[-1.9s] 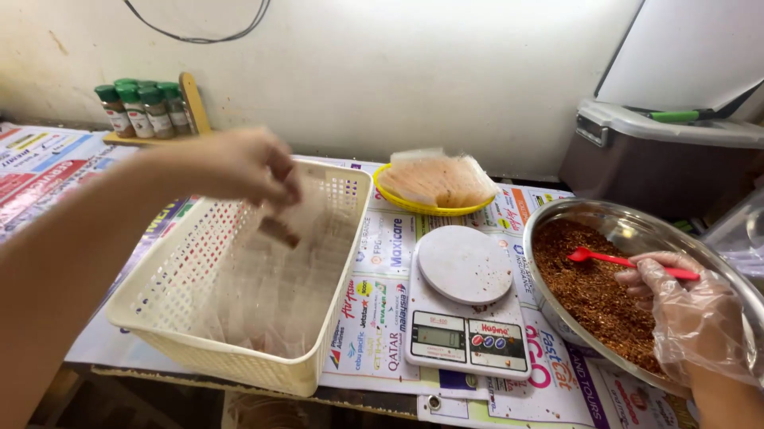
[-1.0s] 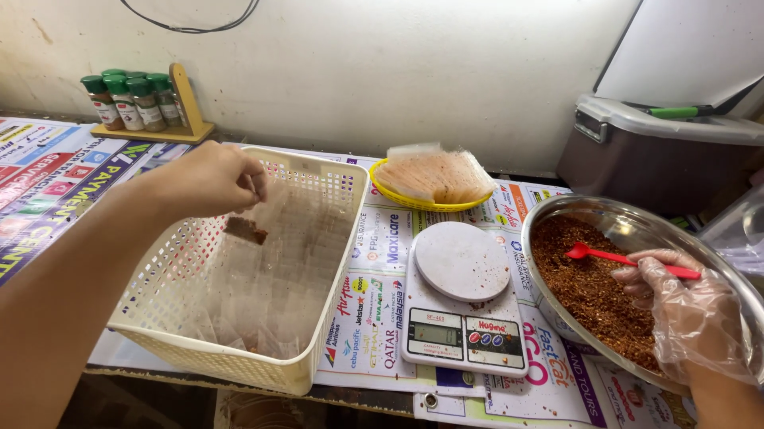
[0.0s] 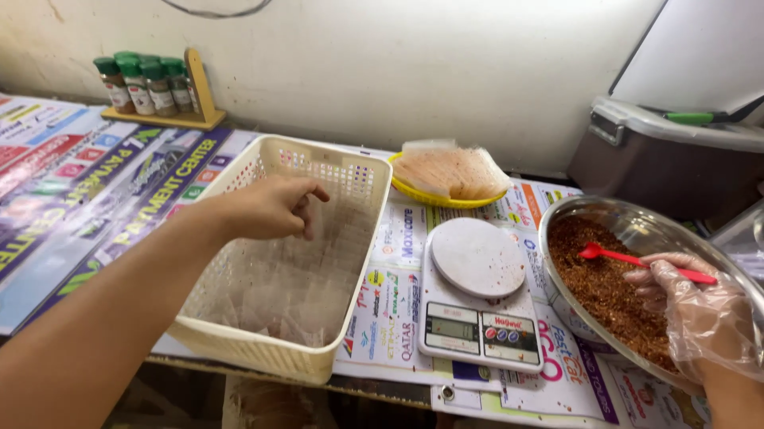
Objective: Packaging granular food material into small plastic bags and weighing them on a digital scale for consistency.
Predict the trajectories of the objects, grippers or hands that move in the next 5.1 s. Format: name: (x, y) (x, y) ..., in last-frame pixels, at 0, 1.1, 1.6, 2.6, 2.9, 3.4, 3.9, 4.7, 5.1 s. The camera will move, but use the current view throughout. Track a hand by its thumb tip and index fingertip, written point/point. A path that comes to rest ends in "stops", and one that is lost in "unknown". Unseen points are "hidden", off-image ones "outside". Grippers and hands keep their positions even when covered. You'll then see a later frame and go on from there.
left hand: (289, 220)/(325, 204) (302, 239)/(338, 223) (315, 212)/(312, 193) (293, 209)/(283, 214) (283, 207)/(315, 203) (284, 205)/(295, 210) (324, 218)/(325, 222) (315, 208)/(312, 208) (425, 171)/(416, 173)

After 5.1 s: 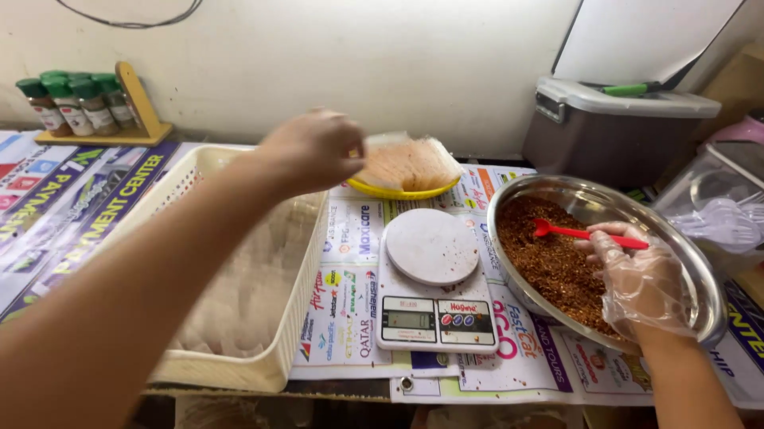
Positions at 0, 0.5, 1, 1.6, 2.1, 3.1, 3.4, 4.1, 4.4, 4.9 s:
empty small clear plastic bag: hidden hidden hidden hidden hidden (395, 183) (389, 166) (391, 163) (385, 162) (380, 172)
left hand: (359, 166)/(352, 169) (370, 212)/(386, 181) (373, 207)/(384, 190) (371, 212)/(374, 197) (366, 204)/(375, 197) (385, 161)/(397, 165) (387, 145)/(390, 150) (379, 157)/(380, 166) (373, 154)/(374, 155) (370, 164)/(375, 160)
right hand: (595, 234)/(587, 232) (595, 237)/(585, 234) (594, 234)/(585, 232) (593, 235)/(583, 231) (590, 239)/(580, 237) (592, 240)/(582, 236) (593, 240)/(582, 238) (583, 241)/(572, 237) (585, 238)/(574, 235) (583, 236)/(571, 229)

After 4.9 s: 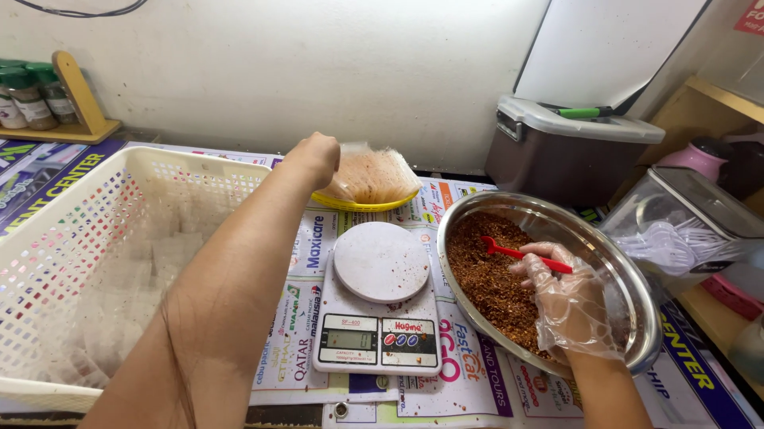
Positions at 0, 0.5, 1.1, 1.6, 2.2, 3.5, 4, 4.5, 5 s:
red plastic spoon: (525, 256) (522, 254) (555, 255) (520, 260) (432, 266) (557, 266) (550, 288) (585, 284) (554, 277)
empty small clear plastic bag: (338, 181) (339, 167) (368, 215) (379, 237) (386, 252) (383, 248) (395, 236) (393, 243) (389, 237)
left hand: (327, 172)/(333, 169) (327, 150)/(331, 149) (364, 218)/(352, 217) (364, 238)/(355, 233) (375, 262)/(377, 255) (370, 278)/(372, 243) (395, 254)/(387, 223) (387, 262)/(383, 226) (377, 265)/(374, 232)
right hand: (528, 255)/(519, 247) (528, 257)/(517, 249) (577, 252)/(564, 250) (568, 265)/(543, 254) (458, 267)/(444, 261) (578, 271)/(575, 280) (570, 282)/(555, 279) (582, 275)/(604, 267) (569, 272)/(561, 272)

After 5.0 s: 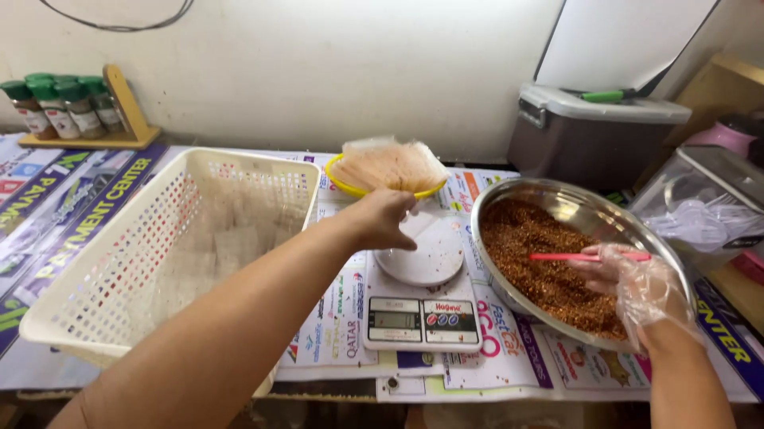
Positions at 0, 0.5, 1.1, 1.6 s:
red plastic spoon: (585, 256) (585, 265) (617, 251) (597, 250)
right hand: (600, 251)/(592, 252) (607, 254)/(597, 255) (654, 244)/(631, 247) (634, 248)/(626, 243)

